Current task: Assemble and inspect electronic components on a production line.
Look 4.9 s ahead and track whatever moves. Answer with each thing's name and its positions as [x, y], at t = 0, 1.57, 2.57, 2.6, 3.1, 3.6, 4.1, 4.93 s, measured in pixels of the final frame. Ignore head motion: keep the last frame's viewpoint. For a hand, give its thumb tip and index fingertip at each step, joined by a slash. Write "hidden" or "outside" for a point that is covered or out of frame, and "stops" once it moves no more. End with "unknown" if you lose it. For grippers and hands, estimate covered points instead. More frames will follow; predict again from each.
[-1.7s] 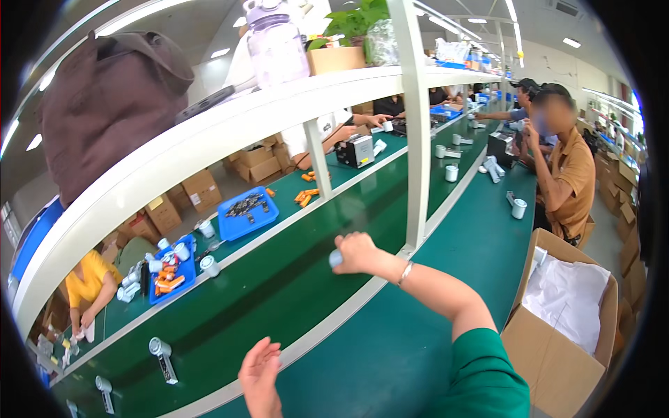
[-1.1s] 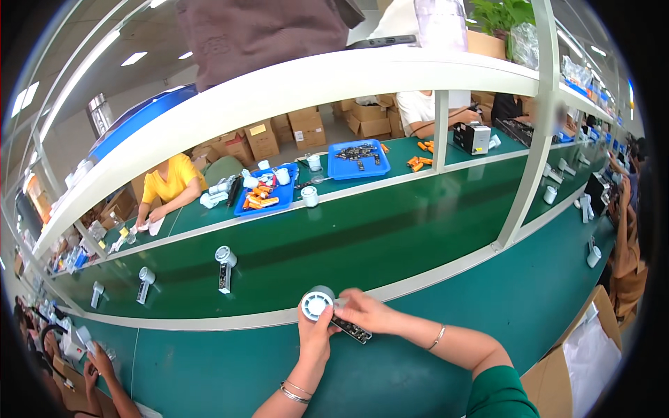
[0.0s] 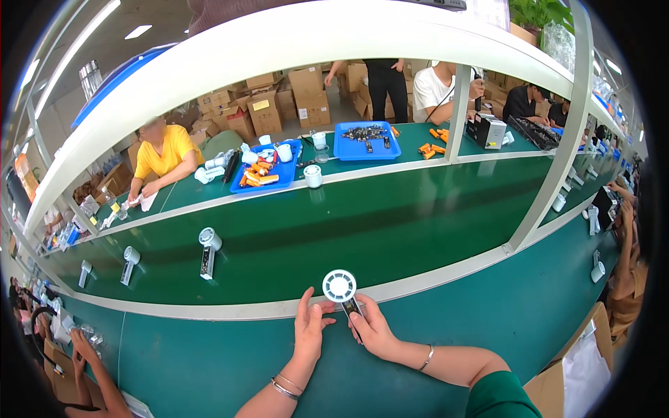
pale blue handheld fan with exposed circuit board: [344, 297] [350, 293] stops
left hand: [317, 305]/[313, 290] [324, 306]/[319, 291] [322, 307]/[321, 292] [322, 307]/[321, 292] [323, 306]/[331, 298] stops

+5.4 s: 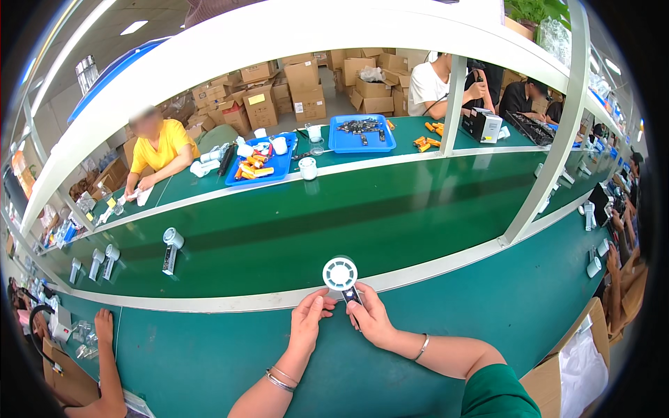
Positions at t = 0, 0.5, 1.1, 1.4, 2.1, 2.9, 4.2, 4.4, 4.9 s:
pale blue handheld fan with exposed circuit board: [344, 284] [345, 284] [348, 283] stops
right hand: [350, 305]/[352, 285] [352, 304]/[353, 284] [354, 303]/[355, 283] [353, 304]/[357, 283] [358, 300]/[360, 280] [357, 301]/[361, 283] [363, 303]/[364, 282] stops

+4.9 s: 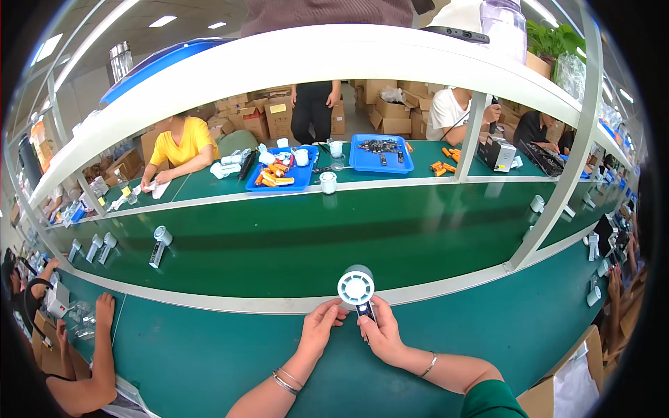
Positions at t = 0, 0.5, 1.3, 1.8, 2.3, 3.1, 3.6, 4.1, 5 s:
pale blue handheld fan with exposed circuit board: [359, 295] [352, 300] [366, 372] [339, 346] [372, 369] [440, 297] [361, 348] [346, 351] [321, 355]
left hand: [334, 307]/[342, 300] [335, 306]/[342, 301] [323, 306]/[328, 300] [320, 303]/[324, 299] [335, 309]/[340, 302] [347, 301]/[352, 297] [352, 303]/[356, 297] [352, 303]/[355, 297] [349, 312]/[353, 304]
right hand: [363, 319]/[367, 294] [354, 327]/[362, 300] [370, 397]/[372, 384] [356, 385]/[353, 349] [382, 390]/[379, 371] [388, 352]/[401, 317] [397, 372]/[414, 338] unknown

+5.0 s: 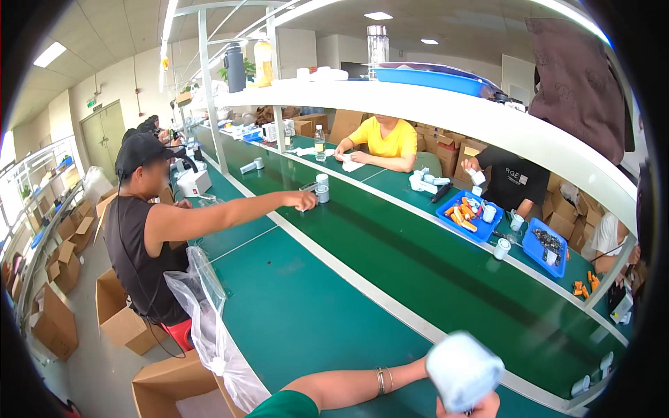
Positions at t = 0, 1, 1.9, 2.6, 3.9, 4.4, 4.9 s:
pale blue handheld fan with exposed circuit board: [464, 374] [505, 308] [510, 302] [517, 308] [507, 307] stops
pale blue handheld fan with exposed circuit board: [581, 386] [581, 386] [581, 386] [581, 386] [509, 371] [475, 349] [478, 348]
left hand: [461, 363]/[469, 359] [459, 361]/[462, 355] [456, 362]/[460, 356] [451, 357]/[455, 348] [462, 376]/[459, 339] [454, 347]/[454, 327] [454, 343]/[459, 332]
right hand: [442, 406]/[454, 374] [503, 328]/[502, 312] [489, 323]/[504, 312] [507, 323]/[515, 327] [458, 359]/[467, 348] [457, 367]/[447, 365] [459, 371]/[459, 361]

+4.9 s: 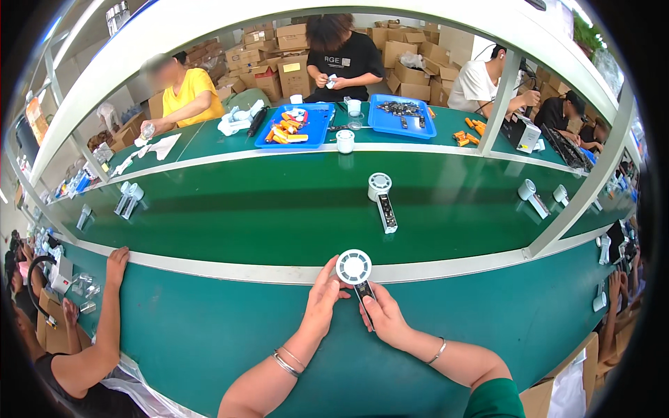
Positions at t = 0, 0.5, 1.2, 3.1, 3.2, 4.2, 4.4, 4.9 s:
left hand: [335, 279]/[337, 259] [327, 278]/[338, 260] [327, 276]/[343, 264] [327, 276]/[345, 269] [327, 276]/[345, 269] [333, 277]/[349, 270] stops
right hand: [366, 299]/[360, 287] [366, 301]/[362, 286] [368, 302]/[365, 283] [363, 309]/[364, 286] [363, 309]/[364, 286] [370, 303]/[368, 287] [371, 303]/[367, 286] [364, 313]/[369, 291]

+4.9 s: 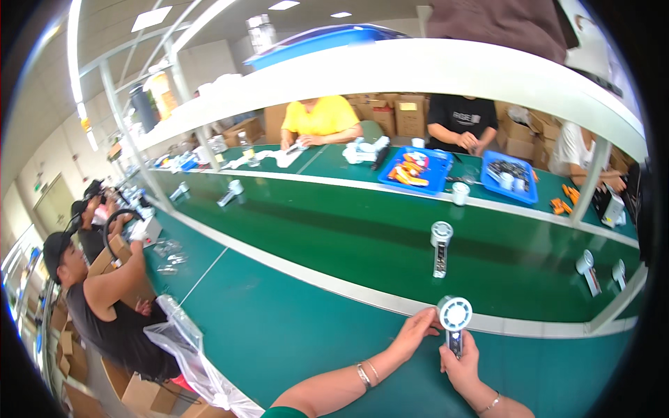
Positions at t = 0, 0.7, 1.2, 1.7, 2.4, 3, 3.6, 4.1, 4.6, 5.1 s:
pale blue handheld fan with exposed circuit board: [455, 323] [471, 323] [467, 338] [475, 336] [491, 330] [447, 374] [422, 392] hidden hidden hidden
left hand: [429, 311]/[442, 310] [419, 304]/[434, 306] [418, 304]/[431, 303] [413, 295]/[431, 299] [412, 297]/[427, 298] [427, 318]/[434, 305] [419, 301]/[433, 304] [408, 296]/[422, 297] [420, 303]/[431, 299] [413, 303]/[430, 298]
right hand: [441, 350]/[450, 332] [462, 351]/[471, 334] [470, 367]/[472, 342] [421, 416]/[429, 388] [474, 396]/[467, 361] outside/[366, 384] [428, 416]/[428, 393] outside/[411, 382] outside/[364, 410] [423, 412]/[431, 384]

